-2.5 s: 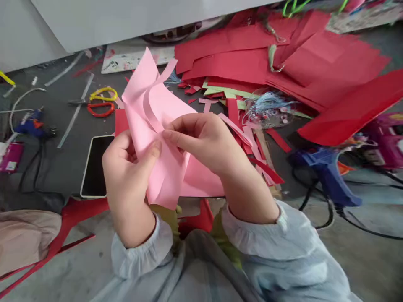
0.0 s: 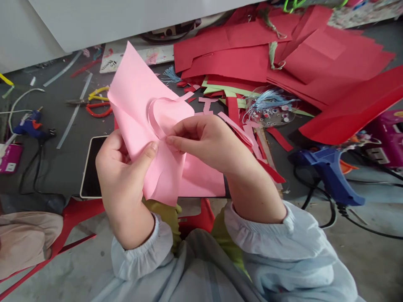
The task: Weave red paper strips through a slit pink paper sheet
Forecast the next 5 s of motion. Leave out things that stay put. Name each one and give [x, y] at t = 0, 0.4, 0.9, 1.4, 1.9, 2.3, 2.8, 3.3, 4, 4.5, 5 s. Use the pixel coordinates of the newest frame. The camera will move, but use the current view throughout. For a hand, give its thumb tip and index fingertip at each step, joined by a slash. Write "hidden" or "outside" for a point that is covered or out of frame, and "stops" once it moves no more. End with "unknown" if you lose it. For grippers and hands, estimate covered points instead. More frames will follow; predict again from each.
pink paper sheet: [149, 124] [150, 124] [146, 122] [153, 121] [151, 121] [151, 121] [154, 131] [129, 126] [136, 120] [180, 114] [228, 131]
long pink paper strip: [154, 100] [155, 98] [155, 91] [161, 91] [161, 87] [162, 84] [173, 90] [197, 90] [267, 124] hidden hidden
left hand: [160, 146]/[146, 138] [160, 143]/[147, 137] [153, 141]/[140, 138] [165, 149]/[146, 131] [162, 148]/[145, 130] [161, 148]/[145, 131] [162, 149]/[142, 130] [125, 134]/[103, 125] [136, 131]/[113, 121] [190, 131]/[160, 116] [232, 163]/[209, 137]
right hand: [165, 142]/[171, 148] [162, 141]/[172, 150] [163, 150]/[171, 150] [171, 139]/[175, 147] [170, 138]/[175, 143] [172, 136]/[175, 142] [181, 135]/[179, 138] [221, 102]/[227, 110] [284, 123]/[291, 133] [194, 118]/[197, 129] [234, 119]/[246, 124]

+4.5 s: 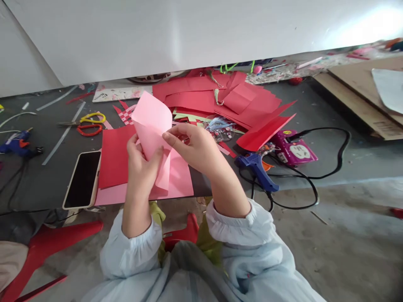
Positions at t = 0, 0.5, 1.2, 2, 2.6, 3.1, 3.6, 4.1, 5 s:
pink paper sheet: [154, 134] [185, 145] [127, 125] [152, 158] stops
left hand: [162, 146]/[142, 136] [189, 166]/[177, 150] [158, 168]/[165, 160] [147, 200]/[144, 194] [145, 196]/[147, 199] [146, 195]/[146, 195] [146, 195]/[147, 197] [159, 220]/[152, 198] [160, 217]/[148, 197]
right hand: [160, 136]/[166, 144] [187, 137]/[193, 139] [162, 147]/[154, 154] [172, 184]/[172, 188] [188, 185]/[185, 178] [190, 186]/[188, 178] [152, 194]/[157, 195] [153, 189]/[157, 191] [153, 188]/[159, 192]

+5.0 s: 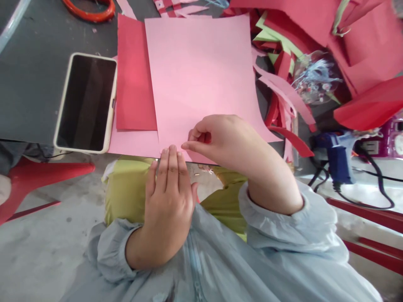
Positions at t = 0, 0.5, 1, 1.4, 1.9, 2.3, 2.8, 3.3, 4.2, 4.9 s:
left hand: [195, 181]/[182, 153] [193, 181]/[179, 154] [194, 182]/[180, 156] [188, 181]/[177, 157] [196, 181]/[180, 156] [192, 181]/[181, 154] [183, 182]/[185, 159] [191, 188]/[201, 178] [178, 178]/[178, 153] [181, 177]/[178, 152]
right hand: [187, 142]/[196, 148] [187, 143]/[195, 149] [189, 144]/[195, 149] [188, 145]/[196, 151] [189, 145]/[197, 150] [188, 144]/[196, 149] [190, 143]/[197, 149] [190, 143]/[196, 149] [203, 147]/[206, 151] [224, 144]/[218, 149]

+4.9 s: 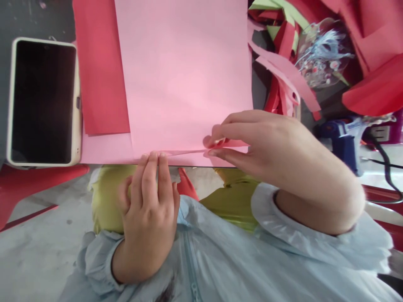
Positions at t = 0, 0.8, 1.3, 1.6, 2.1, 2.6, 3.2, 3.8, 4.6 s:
pink paper sheet: [186, 67] [187, 70] [187, 69] [187, 67] [188, 68] [189, 67] [190, 72] stops
left hand: [171, 183]/[163, 157] [176, 183]/[162, 155] [179, 182]/[162, 153] [179, 181]/[162, 153] [178, 182]/[163, 155] [174, 179]/[180, 156] [195, 182]/[193, 156] [175, 181]/[152, 153] [183, 181]/[168, 152]
right hand: [216, 144]/[210, 149] [198, 144]/[207, 154] [197, 144]/[199, 155] [197, 142]/[199, 150] stops

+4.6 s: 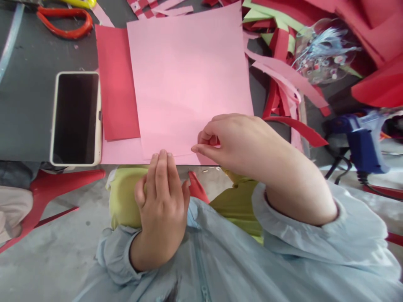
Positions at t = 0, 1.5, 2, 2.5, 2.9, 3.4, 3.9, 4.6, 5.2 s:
pink paper sheet: [190, 85] [188, 80] [185, 83] [183, 82] [182, 81] [181, 79] [181, 77] [184, 78] [185, 78]
left hand: [188, 179]/[173, 152] [197, 173]/[207, 151] [187, 175]/[162, 152] [196, 175]/[181, 153] [204, 172]/[195, 151] [206, 171]/[191, 149] [201, 172]/[206, 150] [211, 173]/[211, 145] [208, 172]/[214, 144]
right hand: [199, 143]/[205, 148] [220, 140]/[222, 145] [210, 144]/[216, 151] [205, 143]/[209, 146] [213, 142]/[219, 149] [217, 140]/[224, 147] [217, 140]/[224, 148] [234, 139]/[238, 147] [232, 139]/[238, 150]

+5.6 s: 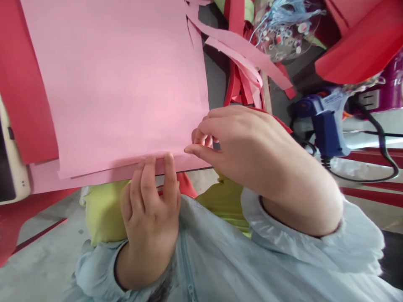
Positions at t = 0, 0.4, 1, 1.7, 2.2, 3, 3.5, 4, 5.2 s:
pink paper sheet: [120, 75] [118, 76] [120, 75] [120, 73] [127, 74] [130, 77] [126, 79] [122, 79] [116, 85]
left hand: [174, 181]/[172, 155] [177, 180]/[179, 156] [183, 178]/[186, 154] [180, 178]/[194, 151] [184, 181]/[196, 155] [196, 185]/[192, 155] [192, 181]/[191, 151] [186, 180]/[173, 158] [139, 191]/[98, 170]
right hand: [193, 142]/[199, 153] [209, 138]/[210, 152] [206, 141]/[212, 153] [231, 176]/[204, 160] [232, 174]/[206, 155] [231, 171]/[206, 153] [218, 176]/[192, 154] [232, 172]/[205, 150] [221, 177]/[206, 149]

